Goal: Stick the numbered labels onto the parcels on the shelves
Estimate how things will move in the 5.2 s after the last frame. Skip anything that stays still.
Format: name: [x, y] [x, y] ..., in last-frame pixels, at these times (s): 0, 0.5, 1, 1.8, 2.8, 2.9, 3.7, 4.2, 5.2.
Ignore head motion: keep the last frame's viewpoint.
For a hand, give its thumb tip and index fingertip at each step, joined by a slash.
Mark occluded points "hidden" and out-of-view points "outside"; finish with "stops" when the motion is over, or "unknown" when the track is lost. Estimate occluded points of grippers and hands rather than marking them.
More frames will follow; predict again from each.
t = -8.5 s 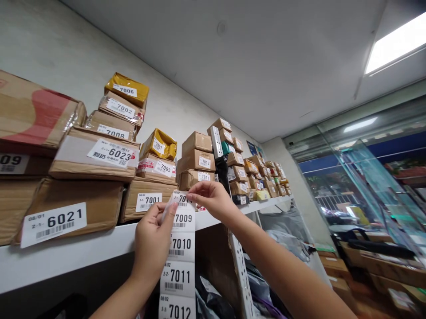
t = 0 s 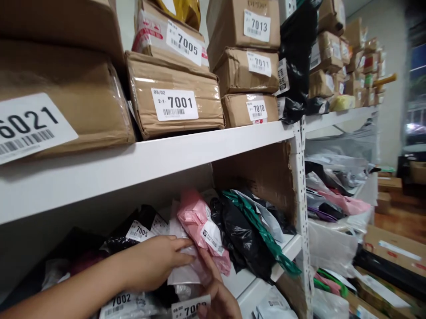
strip of numbered labels: [191, 310] hidden hidden [201, 287] [198, 286] [196, 289] [194, 314] outside outside
white label 2-2-7009: [191, 310] hidden hidden [201, 284] [196, 265] [194, 266] [189, 281] [190, 279] hidden
white label 2-2-7010: hidden hidden hidden [201, 296] [200, 293] [197, 296] [192, 305] [211, 306] [186, 275]
white label 2-2-7011: hidden hidden hidden hidden hidden hidden outside outside [186, 314]
pink plastic mailer bag: [202, 227] hidden hidden [207, 224] [201, 228] [201, 228] [201, 228] [201, 230] [191, 241]

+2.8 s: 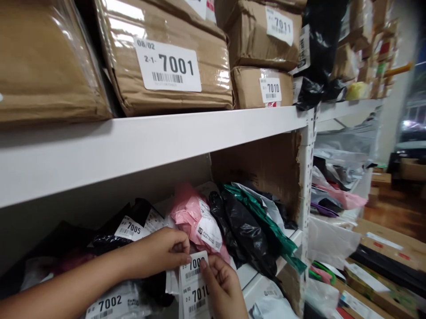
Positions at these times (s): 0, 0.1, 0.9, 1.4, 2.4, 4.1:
strip of numbered labels: [195, 288] [193, 291] [190, 316] outside outside outside
white label 2-2-7009: [194, 265] [191, 266] [185, 281] [186, 284] hidden hidden
white label 2-2-7010: [197, 295] [194, 298] [189, 307] [210, 314] [181, 279] [175, 252]
pink plastic mailer bag: [198, 222] [198, 222] [198, 222] [198, 226] [188, 241] [197, 237]
left hand: [191, 261]/[184, 262] [190, 261]/[183, 262] [179, 268]/[179, 264] [181, 229]/[179, 237] [162, 290]/[183, 275] [166, 240]/[176, 231]
right hand: [200, 261]/[197, 272] [199, 261]/[199, 277] [197, 305]/[202, 316] outside/[215, 318] [183, 285]/[180, 281] outside

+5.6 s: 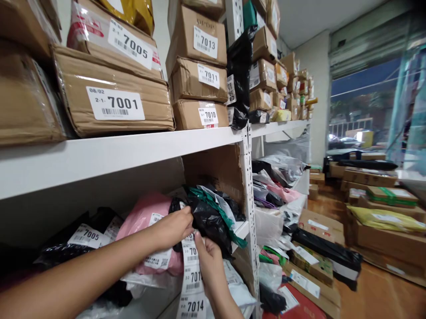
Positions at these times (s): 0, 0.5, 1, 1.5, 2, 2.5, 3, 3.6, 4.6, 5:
strip of numbered labels: [193, 279] [198, 280] [228, 289] [216, 267] [213, 262] [213, 261] [240, 263] hidden [220, 240] [214, 241]
white label 2-2-7011: [189, 237] [188, 237] hidden hidden hidden hidden hidden hidden [187, 223] [187, 223]
white label 2-2-7012: [191, 255] [194, 257] [230, 278] [212, 248] [210, 239] [208, 236] [207, 235] hidden hidden hidden
white label 2-2-7013: [193, 280] [197, 280] [226, 298] [219, 273] [212, 259] [214, 259] [237, 253] hidden [219, 239] [214, 239]
black plastic mailer bag: [212, 225] [212, 225] [213, 238] [198, 238] [193, 226] [193, 226] [205, 244] [187, 219] [197, 214] [196, 213]
green plastic mailer bag: [218, 211] [218, 211] [218, 211] [218, 211] [218, 211] [218, 211] [218, 211] [206, 202] [213, 204] [214, 205]
left hand: [192, 228]/[189, 231] [189, 229]/[187, 232] [208, 228]/[220, 228] [216, 231]/[215, 237] [216, 228]/[209, 236] [210, 225]/[205, 230] [209, 241]/[213, 226] [216, 234]/[217, 231] [192, 212]/[195, 196] [185, 239]/[187, 225]
right hand: [194, 235]/[191, 248] [197, 269]/[192, 276] [231, 281]/[225, 275] [219, 247]/[211, 244] [216, 237]/[209, 240] [216, 236]/[215, 253] [241, 243]/[248, 250] [227, 212]/[219, 198] [210, 233]/[212, 232] [206, 233]/[207, 214]

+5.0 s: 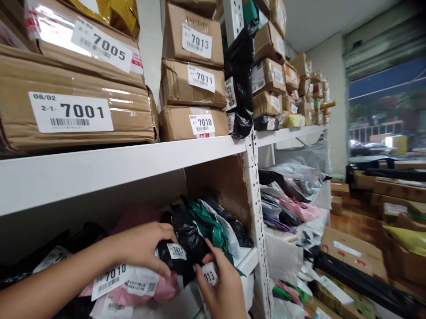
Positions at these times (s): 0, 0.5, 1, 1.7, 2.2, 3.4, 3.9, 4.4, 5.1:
strip of numbered labels: [210, 278] [233, 280] [221, 263] [233, 247] [231, 261] [198, 277] [221, 277] [245, 276] [230, 256]
white label 2-2-7013: [210, 275] [234, 271] [219, 256] [233, 244] [229, 252] [196, 253] stops
black plastic mailer bag: [190, 237] [189, 250] [173, 255] stops
green plastic mailer bag: [210, 229] [210, 229] [202, 245] [206, 225] [206, 232] [196, 237] [207, 249] [212, 249] [212, 249]
pale grey plastic mailer bag: [226, 232] [226, 232] [221, 222] [222, 215] [222, 226] [222, 226] [222, 226] [223, 235] [214, 227]
left hand: [171, 276]/[178, 253] [194, 228]/[193, 225] [193, 236]/[198, 241] [202, 246]/[209, 243] [204, 260]/[209, 250] [200, 242]/[195, 245] [193, 241]/[199, 234] [203, 232]/[217, 238] [228, 225]/[218, 225]
right hand: [201, 265]/[203, 239] [223, 259]/[230, 249] [222, 244]/[214, 232] [226, 241]/[227, 217] [233, 244]/[228, 236] [208, 249]/[205, 270] unknown

